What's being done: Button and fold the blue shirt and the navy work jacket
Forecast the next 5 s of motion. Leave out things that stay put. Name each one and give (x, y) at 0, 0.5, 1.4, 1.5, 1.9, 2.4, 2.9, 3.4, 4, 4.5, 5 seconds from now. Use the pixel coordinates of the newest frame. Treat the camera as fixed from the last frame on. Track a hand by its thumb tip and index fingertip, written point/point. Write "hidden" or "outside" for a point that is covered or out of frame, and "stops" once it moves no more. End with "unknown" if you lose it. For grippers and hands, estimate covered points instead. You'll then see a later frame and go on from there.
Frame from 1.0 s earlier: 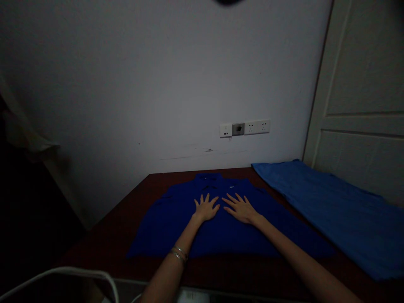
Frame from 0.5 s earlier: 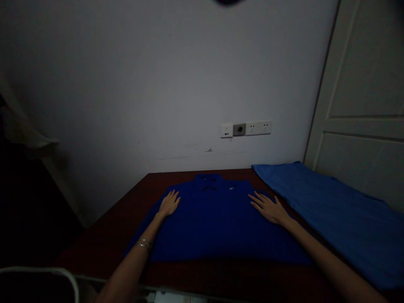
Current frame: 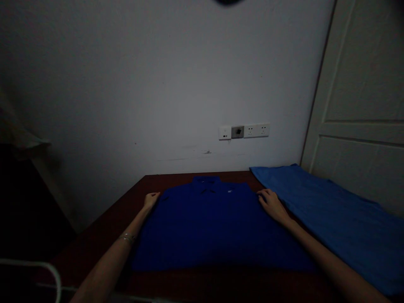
right hand: (259, 196)/(256, 194) (246, 186)/(251, 189) (252, 192)/(261, 199) (252, 191)/(260, 199) (257, 196)/(260, 194) (249, 199)/(240, 179) (250, 199)/(242, 181) (251, 201)/(240, 179) (249, 201)/(240, 182) (249, 199)/(240, 186) (250, 192)/(241, 187)

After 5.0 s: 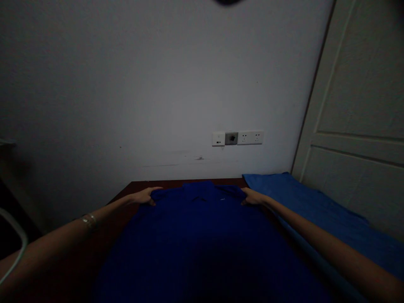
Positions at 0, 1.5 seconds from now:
royal blue collared shirt: (202, 237) (289, 206)
left hand: (154, 204)/(165, 190) (232, 147)/(237, 139)
right hand: (244, 206)/(234, 199) (362, 200)/(349, 180)

